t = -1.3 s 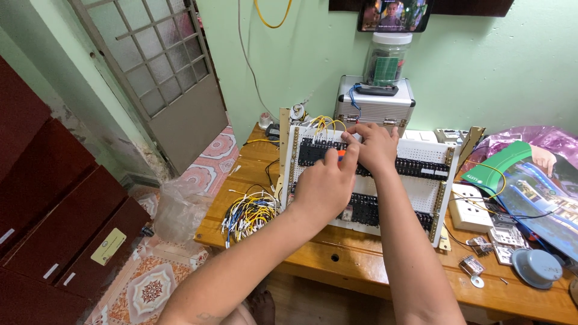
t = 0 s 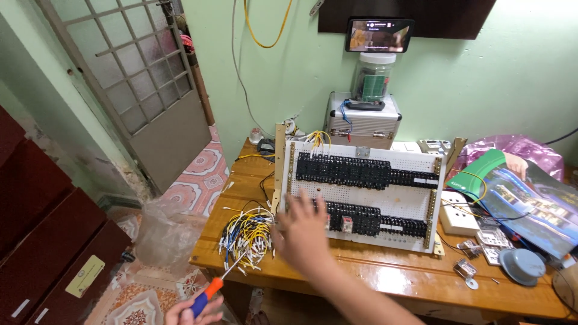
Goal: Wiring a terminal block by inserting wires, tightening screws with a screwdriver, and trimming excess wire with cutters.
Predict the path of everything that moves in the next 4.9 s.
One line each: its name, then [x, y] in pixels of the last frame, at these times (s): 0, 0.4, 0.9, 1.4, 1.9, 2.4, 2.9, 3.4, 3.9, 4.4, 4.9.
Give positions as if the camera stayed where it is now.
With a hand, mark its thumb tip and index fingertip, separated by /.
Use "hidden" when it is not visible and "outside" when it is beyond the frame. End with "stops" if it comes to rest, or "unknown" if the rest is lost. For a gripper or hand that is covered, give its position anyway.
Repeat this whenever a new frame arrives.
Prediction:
orange and blue screwdriver: hidden [300, 199] [326, 164] [329, 165] [332, 166] [335, 167] [203, 258] [284, 190] [304, 175] [323, 161] [312, 182]
short yellow wire: hidden hidden [323, 134] [319, 135] [325, 136] [331, 122] hidden hidden hidden hidden hidden
right hand: [272, 227]/[277, 222] [338, 147]/[338, 145] [334, 153]/[332, 152] [327, 152]/[326, 152] [334, 154]/[332, 151] [339, 143]/[341, 142] [263, 223]/[265, 223] [322, 142]/[330, 141] [324, 152]/[324, 151] stops

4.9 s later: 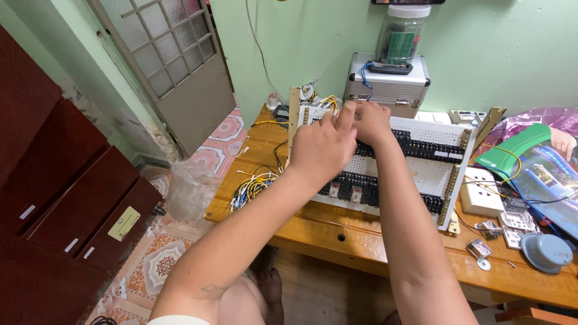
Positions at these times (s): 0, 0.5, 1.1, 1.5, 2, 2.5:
orange and blue screwdriver: [317, 148] [301, 172] [223, 280] [226, 284] [281, 169] hidden
short yellow wire: [334, 98] [336, 97] [317, 130] hidden hidden hidden
left hand: [350, 130]/[349, 112] [289, 184]/[288, 178] [199, 289]/[208, 287] [202, 294]/[210, 291] [275, 182]/[266, 171] [329, 143]/[339, 126]
right hand: [342, 119]/[343, 115] [341, 115]/[343, 115] [328, 140]/[328, 142] [271, 178]/[275, 179] [343, 102]/[349, 106] [337, 114]/[340, 112]

